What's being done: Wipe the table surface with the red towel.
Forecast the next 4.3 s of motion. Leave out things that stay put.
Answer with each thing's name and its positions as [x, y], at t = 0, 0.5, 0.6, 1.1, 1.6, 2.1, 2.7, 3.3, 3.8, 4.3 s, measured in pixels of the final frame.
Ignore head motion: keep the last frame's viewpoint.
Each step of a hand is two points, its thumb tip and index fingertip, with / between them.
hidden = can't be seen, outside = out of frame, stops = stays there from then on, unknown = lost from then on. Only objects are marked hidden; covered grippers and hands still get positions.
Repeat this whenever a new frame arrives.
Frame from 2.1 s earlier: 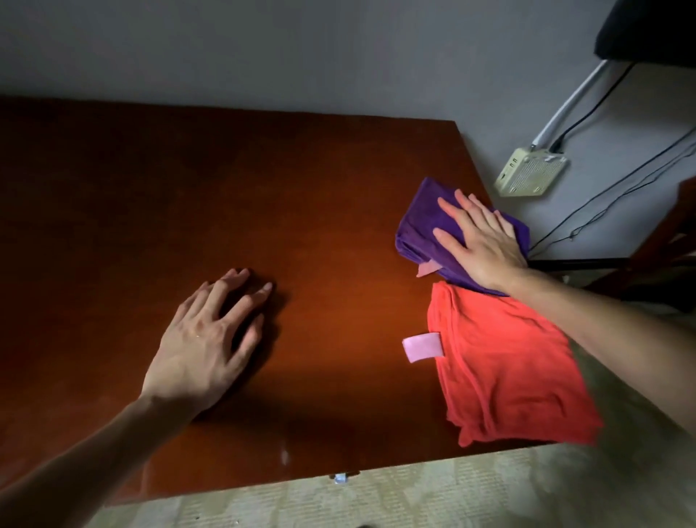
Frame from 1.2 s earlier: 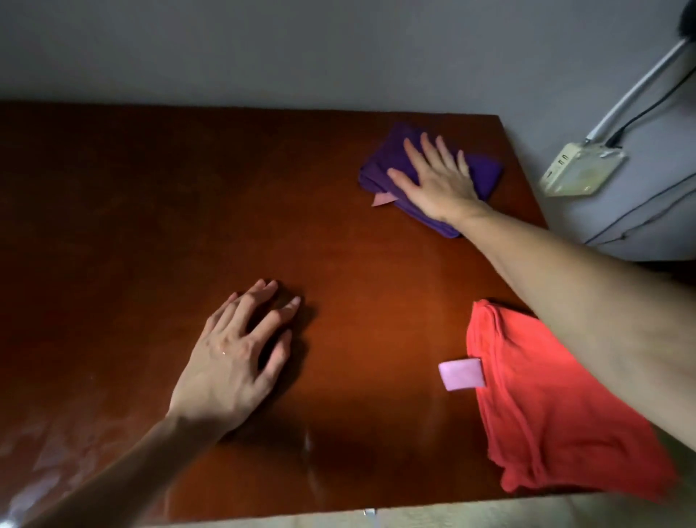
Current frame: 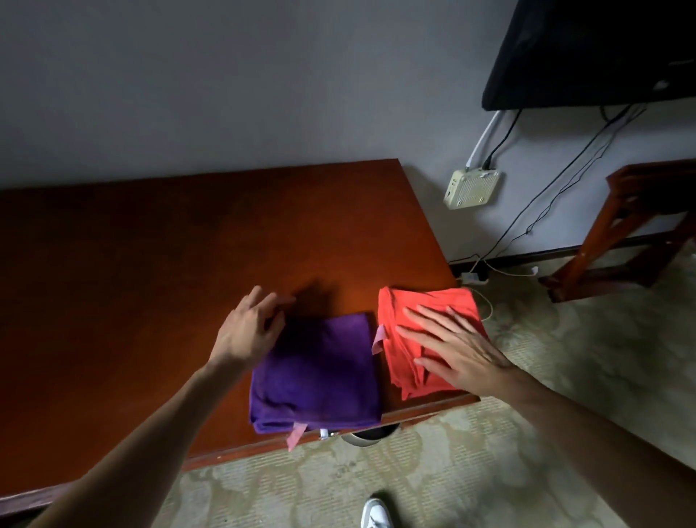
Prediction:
red towel: [432, 340] [390, 203] [385, 185] [368, 179] [323, 279] [314, 244] [293, 183] [244, 275] [235, 273] [215, 192]
left hand: [281, 312]/[291, 302] [292, 271]/[301, 252] [291, 270]/[300, 251] [292, 269]/[300, 250] [243, 281]/[242, 271] [214, 301]/[220, 279] [216, 302]/[221, 279] [174, 313]/[177, 302] [105, 337]/[122, 312] [107, 335]/[124, 308]
right hand: [416, 357]/[399, 325] [374, 211]/[375, 187] [371, 191]/[369, 169] [346, 186]/[354, 164] [303, 289]/[301, 258] [297, 250]/[286, 226] [274, 182]/[273, 166] [219, 289]/[222, 254] [218, 288]/[201, 261] [193, 199]/[193, 184]

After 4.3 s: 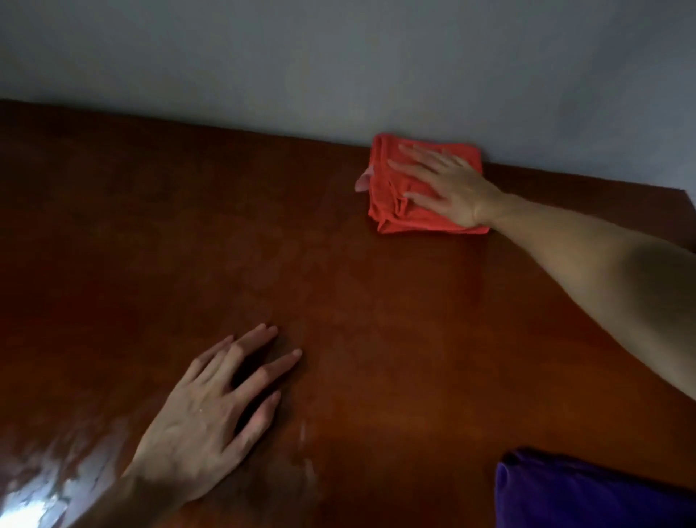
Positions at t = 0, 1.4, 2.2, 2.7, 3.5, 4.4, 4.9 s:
red towel: [427, 186] [325, 449] [335, 174] [257, 400] [211, 337] [230, 205] outside
left hand: [275, 393]/[297, 348] [171, 422]/[193, 365] [171, 410]/[194, 357] [95, 414]/[113, 367] outside/[50, 356] outside/[44, 355] outside
right hand: [404, 194]/[391, 164] [300, 484]/[273, 409] [301, 172]/[312, 140] [210, 410]/[243, 333] [181, 355]/[172, 295] [186, 198]/[217, 165] outside/[4, 442]

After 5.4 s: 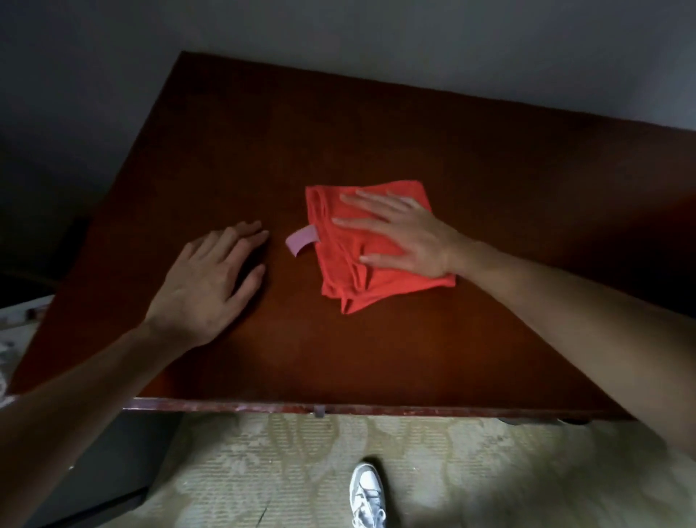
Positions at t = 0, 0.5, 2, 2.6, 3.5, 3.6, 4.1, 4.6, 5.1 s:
red towel: [377, 244] [357, 104] [278, 269] [276, 89] [190, 306] [181, 326] [204, 195] [211, 80] [160, 181]
left hand: [263, 268]/[265, 236] [262, 264]/[265, 237] [161, 243]/[173, 217] [165, 239]/[178, 214] [117, 248]/[119, 224] [112, 265]/[119, 236] [112, 267]/[118, 238] [118, 261]/[124, 233] [15, 242]/[33, 233]
right hand: [361, 261]/[338, 221] [339, 108]/[329, 90] [257, 290]/[234, 243] [249, 92]/[251, 73] [148, 312]/[172, 253] [139, 340]/[161, 275] [177, 209]/[174, 169] [180, 81]/[189, 59] [118, 188]/[141, 157]

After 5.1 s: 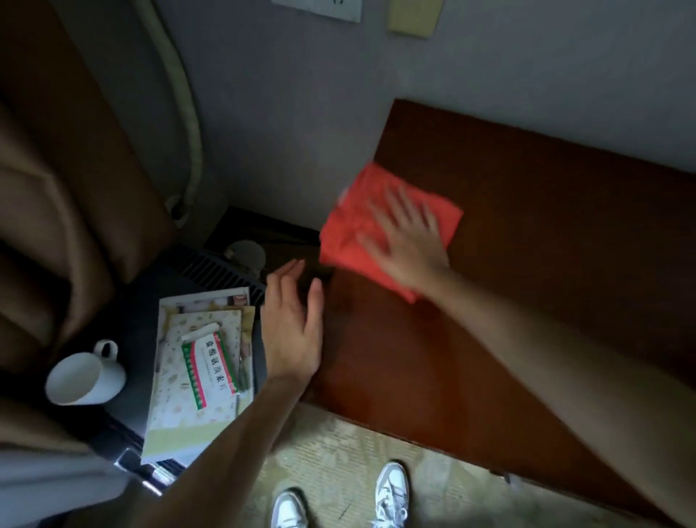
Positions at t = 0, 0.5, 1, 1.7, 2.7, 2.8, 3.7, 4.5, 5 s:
red towel: [389, 231] [348, 390] [363, 368] [367, 357] [405, 211] [417, 176] [469, 242] [499, 239] [512, 147]
left hand: [314, 281]/[306, 266] [349, 328]/[335, 282] [362, 325]/[355, 291] [302, 417]/[332, 376] [341, 262]/[341, 247] [367, 265]/[367, 245] [392, 268]/[385, 253] [436, 285]/[434, 265] [444, 293]/[451, 270]
right hand: [365, 237]/[371, 204] [374, 360]/[389, 310] [404, 334]/[417, 309] [368, 401]/[391, 368] [383, 225]/[374, 188] [396, 185]/[388, 155] [442, 234]/[456, 201] [478, 245]/[471, 208] [494, 145]/[490, 119]

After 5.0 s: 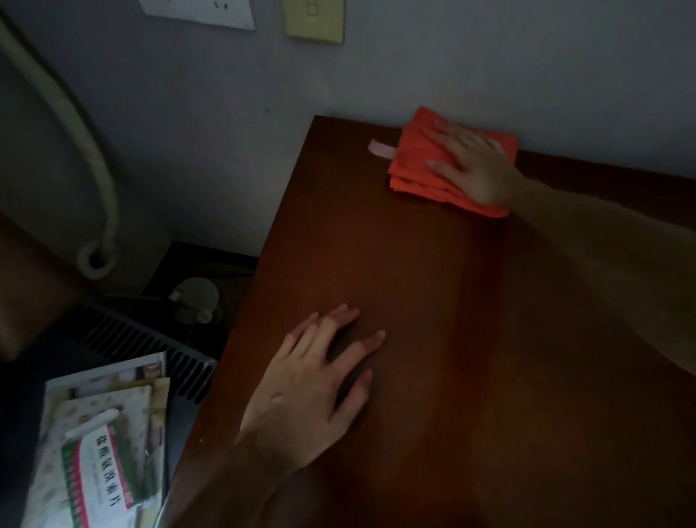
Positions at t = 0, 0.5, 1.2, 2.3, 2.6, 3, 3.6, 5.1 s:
red towel: [454, 162] [503, 296] [578, 416] [612, 275] outside outside [653, 221] outside
left hand: [369, 371]/[381, 333] [369, 376]/[376, 337] [444, 405]/[433, 367] [474, 427]/[473, 379] [486, 444]/[470, 394] [583, 449]/[561, 402] [597, 455]/[580, 399] outside
right hand: [430, 162]/[426, 130] [473, 296]/[487, 240] [546, 435]/[526, 359] [580, 266]/[600, 229] outside/[652, 475] outside/[655, 459] [637, 226]/[615, 187] outside

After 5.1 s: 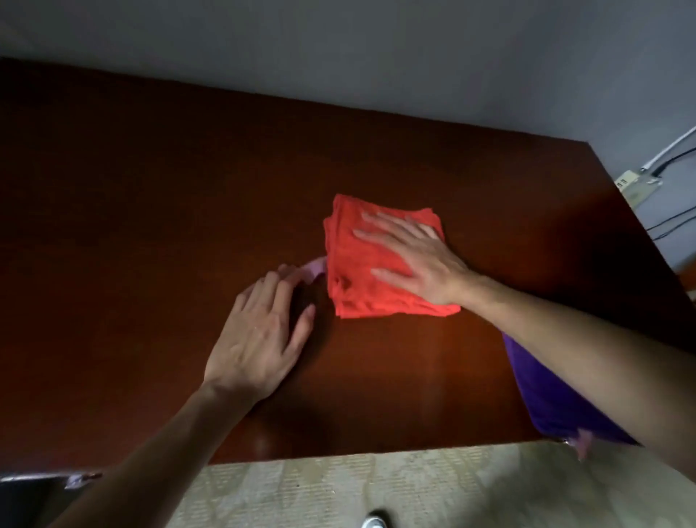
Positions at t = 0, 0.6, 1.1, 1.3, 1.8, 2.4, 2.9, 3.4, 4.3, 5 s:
red towel: [388, 258] [406, 143] [419, 267] [413, 357] [438, 238] [466, 145] [509, 203] [543, 254] [545, 155] [611, 259]
left hand: [309, 307]/[299, 277] [318, 313]/[317, 275] [320, 314]/[318, 277] [312, 317]/[306, 285] [353, 320]/[346, 291] [441, 261]/[425, 237] [445, 265]/[427, 238] [520, 266]/[491, 251] [523, 275]/[502, 240] [578, 258]/[528, 255]
right hand: [373, 265]/[360, 225] [387, 141]/[387, 117] [397, 268]/[410, 225] [391, 362]/[402, 302] [423, 247]/[418, 209] [456, 145]/[445, 123] [495, 201]/[496, 171] [530, 262]/[517, 222] [536, 154]/[528, 132] [607, 265]/[593, 228]

